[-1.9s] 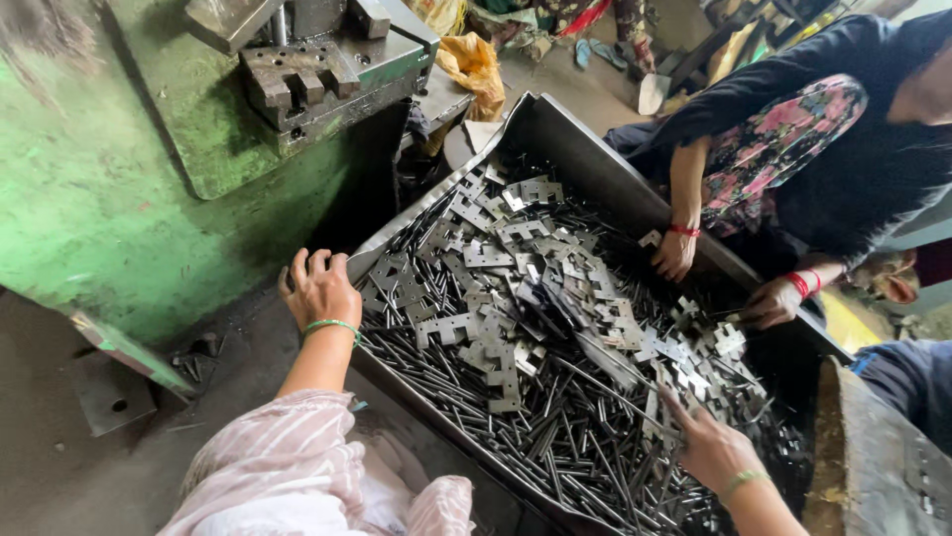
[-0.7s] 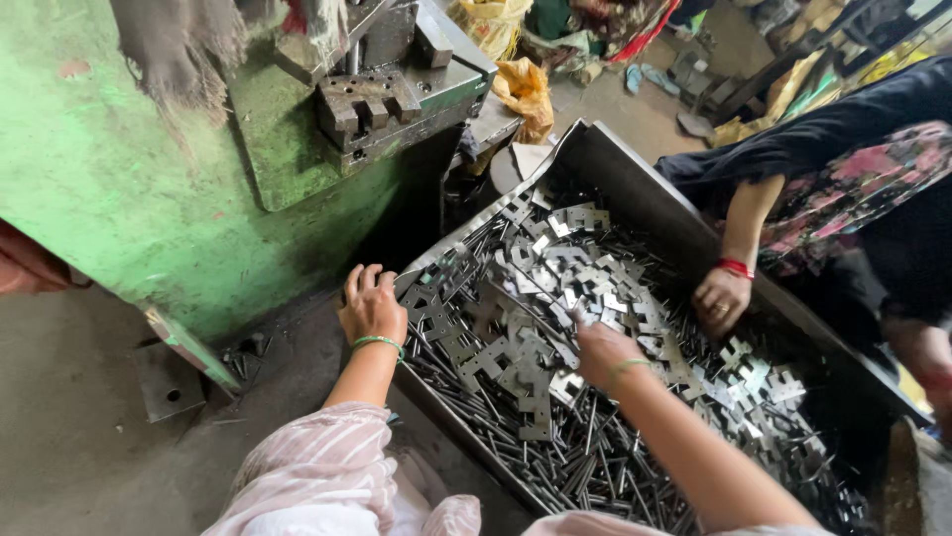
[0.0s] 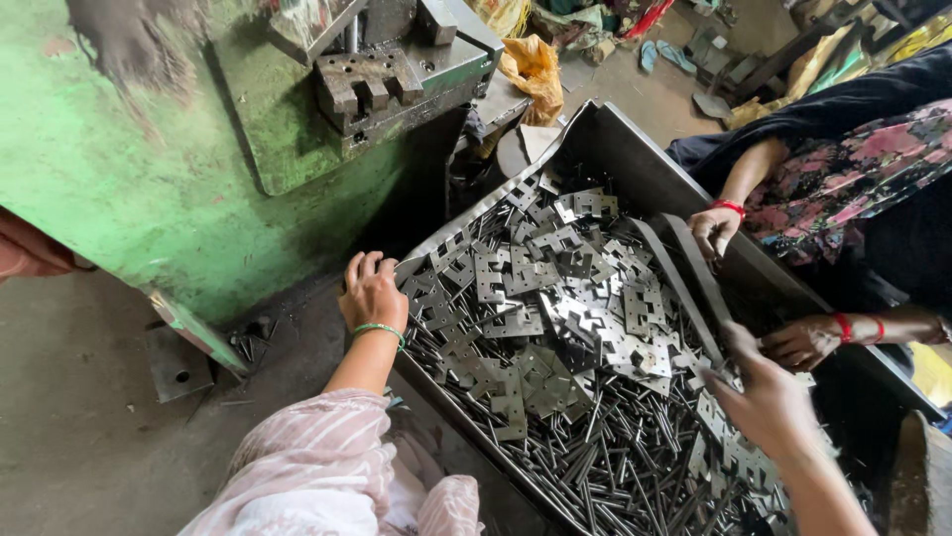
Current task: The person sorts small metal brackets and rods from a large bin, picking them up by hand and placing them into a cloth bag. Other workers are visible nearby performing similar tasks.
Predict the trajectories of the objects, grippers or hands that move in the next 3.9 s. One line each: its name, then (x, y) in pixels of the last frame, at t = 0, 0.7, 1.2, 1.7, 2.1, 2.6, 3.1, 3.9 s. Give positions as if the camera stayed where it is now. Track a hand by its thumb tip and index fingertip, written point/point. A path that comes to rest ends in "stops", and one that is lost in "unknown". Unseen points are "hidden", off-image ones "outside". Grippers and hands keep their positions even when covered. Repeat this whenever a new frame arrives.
long metal tongs: (692, 295) (524, 331) (646, 407) (711, 466) (556, 340) (447, 302) (645, 435) (477, 306)
right hand: (701, 377)/(726, 333) (577, 382)/(567, 340) (741, 480)/(707, 418) outside/(795, 495) (636, 399)/(627, 341) (515, 345)/(483, 301) (708, 498)/(688, 426) (518, 360)/(490, 306)

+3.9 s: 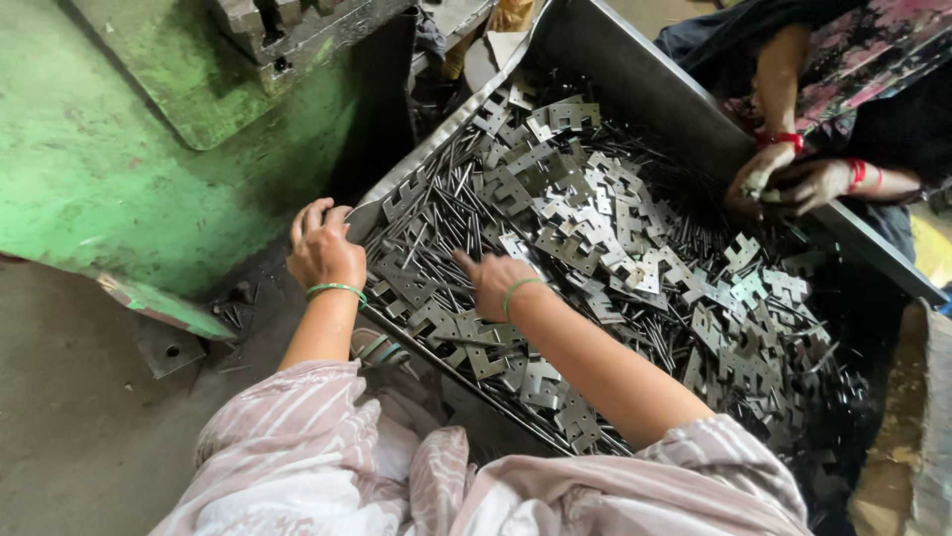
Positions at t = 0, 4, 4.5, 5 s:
long metal tongs: (439, 246) (820, 425) (841, 486) (836, 343)
right hand: (489, 299)/(454, 244) (768, 486)/(773, 467) outside/(814, 531) (712, 378)/(716, 315)

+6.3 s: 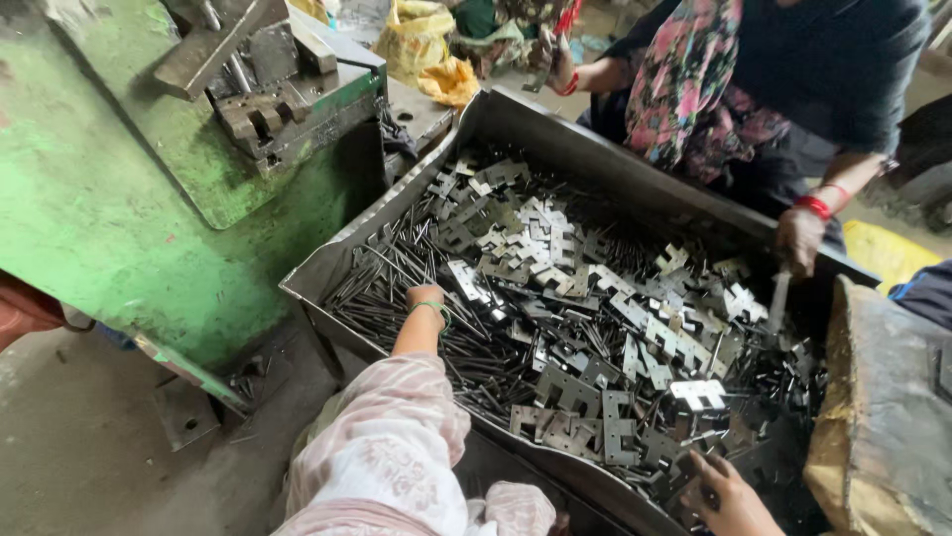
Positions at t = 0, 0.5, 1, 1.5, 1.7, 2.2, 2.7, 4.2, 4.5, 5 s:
long metal tongs: (416, 283) (375, 323) (340, 355) (447, 335) stops
notched steel hinge plate: hidden hidden hidden (585, 395) (585, 395) (577, 392) (514, 334) (564, 387) (613, 350) (911, 448)
notched steel hinge plate: hidden hidden hidden hidden (725, 451) (744, 438) (659, 396) (634, 356) (638, 358) (923, 448)
left hand: (444, 282)/(436, 283) (413, 325)/(398, 309) (346, 343)/(351, 353) (553, 409)/(564, 374) (553, 400)/(553, 367) (552, 390)/(561, 369) (473, 296)/(497, 296) (555, 372)/(576, 373) (599, 352)/(603, 370) (571, 396)/(576, 354)
right hand: (683, 497)/(687, 443) (681, 468)/(691, 427) (689, 474)/(697, 435) (710, 474)/(710, 450) (702, 451)/(707, 441) (748, 429)/(737, 421) (659, 423)/(633, 393) (622, 413)/(609, 359) (618, 400)/(614, 352) (911, 476)/(941, 436)

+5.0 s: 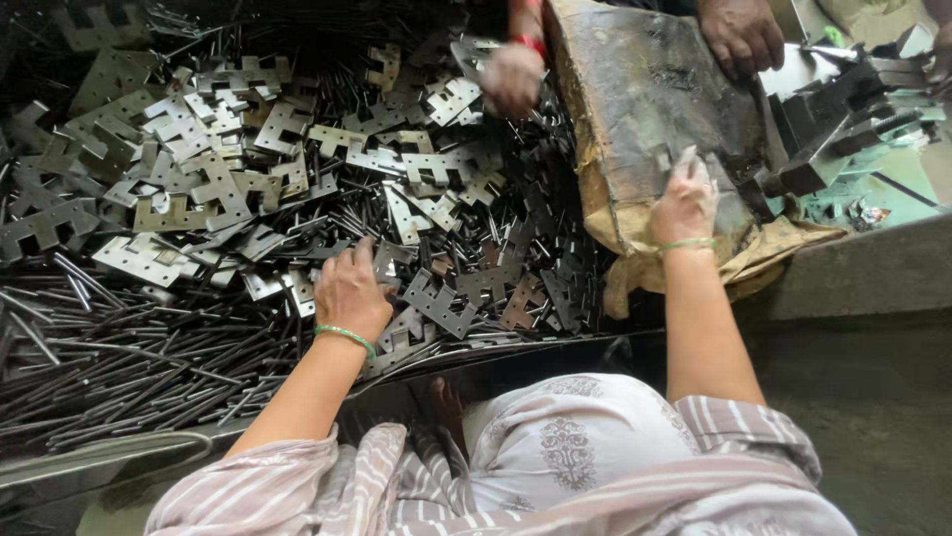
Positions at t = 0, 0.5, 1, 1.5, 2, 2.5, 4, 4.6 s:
notched steel hinge plate: (677, 171) (701, 178) (701, 178) hidden hidden hidden hidden hidden
notched steel hinge plate: (684, 171) (711, 180) (711, 180) hidden hidden hidden hidden hidden
notched steel hinge plate: (387, 265) (258, 252) (359, 275) (420, 259) (362, 239) (527, 198) (686, 177) (686, 177)
notched steel hinge plate: hidden (494, 278) (531, 241) (533, 230) (509, 230) (536, 214) (699, 180) (699, 180)
left hand: (387, 287)/(368, 241) (290, 247)/(300, 238) (347, 278)/(358, 260) (400, 256)/(415, 235) (392, 226)/(396, 221) (474, 265)/(452, 236) (462, 290)/(464, 273) (462, 292)/(462, 294)
right hand: (682, 185)/(696, 136) (518, 291)/(494, 256) (548, 221)/(541, 227) (539, 222)/(541, 204) (511, 243)/(512, 200) (554, 207)/(547, 182) (519, 268)/(518, 220) (533, 284)/(531, 237)

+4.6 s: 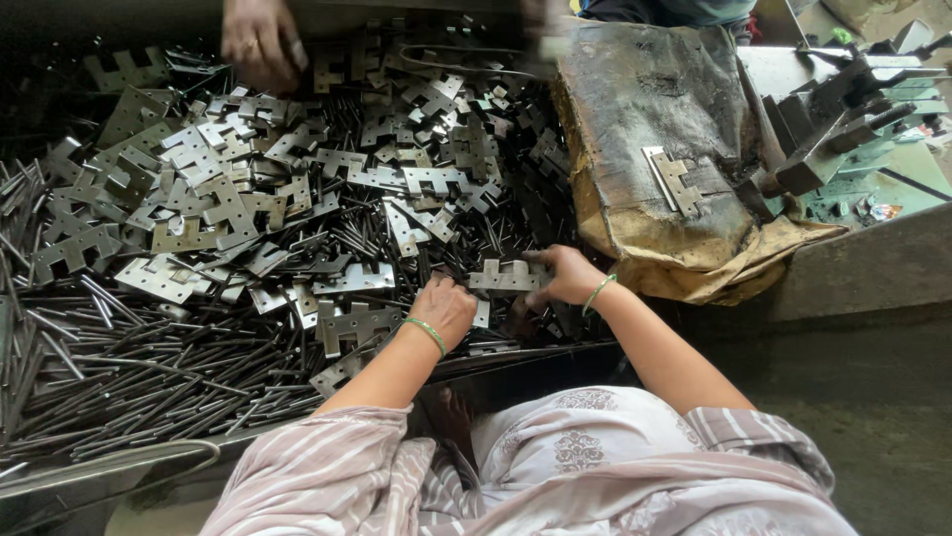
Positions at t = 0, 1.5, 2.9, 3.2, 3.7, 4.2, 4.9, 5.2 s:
notched steel hinge plate: hidden hidden hidden (409, 250) (385, 264) (692, 119) (676, 162) (676, 162)
notched steel hinge plate: (509, 275) (536, 274) (503, 263) (516, 249) (409, 257) (698, 125) (689, 163) (689, 163)
notched steel hinge plate: hidden hidden hidden hidden hidden (345, 301) (349, 283) (298, 246)
notched steel hinge plate: hidden hidden hidden hidden hidden hidden (502, 256) (510, 227)
left hand: (459, 309)/(459, 311) (449, 279)/(449, 275) (405, 264)/(402, 256) (414, 256)/(406, 239) (351, 234)/(391, 230) (421, 313)/(402, 297) (328, 261)/(349, 260) (321, 256)/(309, 191)
right hand: (528, 297)/(523, 252) (536, 243)/(531, 237) (499, 257)/(494, 228) (512, 247)/(513, 224) (434, 272)/(403, 210) (683, 146)/(696, 97) (507, 267)/(495, 238) (521, 223)/(519, 217)

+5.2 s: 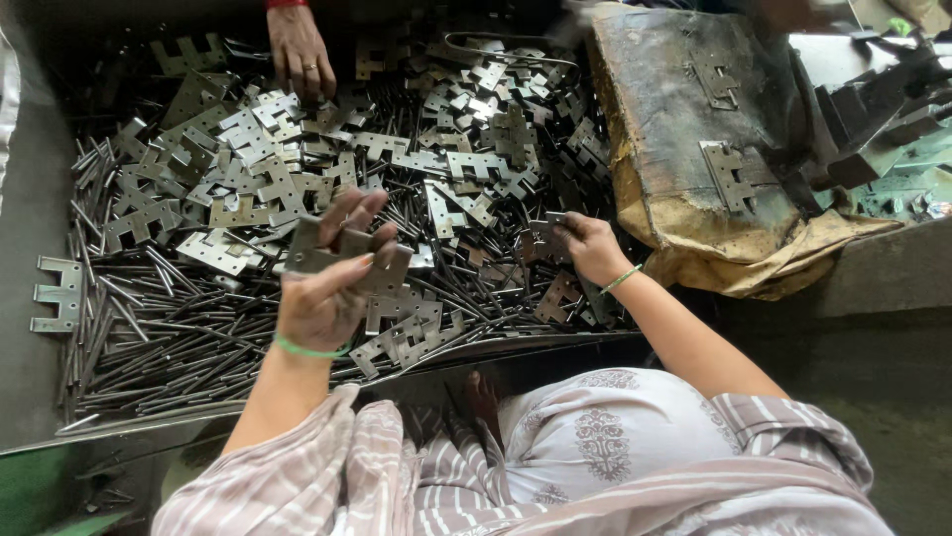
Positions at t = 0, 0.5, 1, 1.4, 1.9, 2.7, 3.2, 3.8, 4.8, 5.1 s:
notched steel hinge plate: (348, 258) (433, 252) (429, 295) (587, 169) (727, 178) (727, 178) (727, 178) hidden hidden hidden
notched steel hinge plate: (547, 238) (554, 256) (483, 240) (600, 167) (740, 179) (740, 179) (740, 179) hidden hidden hidden
notched steel hinge plate: hidden hidden hidden hidden (453, 319) (385, 250) (464, 282) (536, 233) (723, 186) (723, 186)
notched steel hinge plate: hidden hidden hidden hidden hidden (584, 277) (588, 234) (551, 245) (734, 185) (734, 185)
notched steel hinge plate: hidden hidden hidden hidden hidden hidden hidden hidden (394, 242) (471, 309)
left hand: (365, 263)/(357, 200) (431, 252)/(434, 244) (405, 258)/(423, 249) (470, 323)/(477, 282) (434, 332)/(463, 312) (411, 280)/(417, 232) (471, 271)/(474, 268) (478, 312)/(474, 277) (386, 237)/(401, 205) (462, 307)/(467, 300)
right hand: (558, 233)/(555, 227) (564, 240)/(558, 234) (489, 274)/(472, 211) (617, 191)/(614, 164) (584, 264)/(576, 257) (568, 305)/(582, 286) (591, 238)/(588, 214) (564, 247)/(548, 212) (552, 259)/(530, 245) (560, 244)/(548, 226)

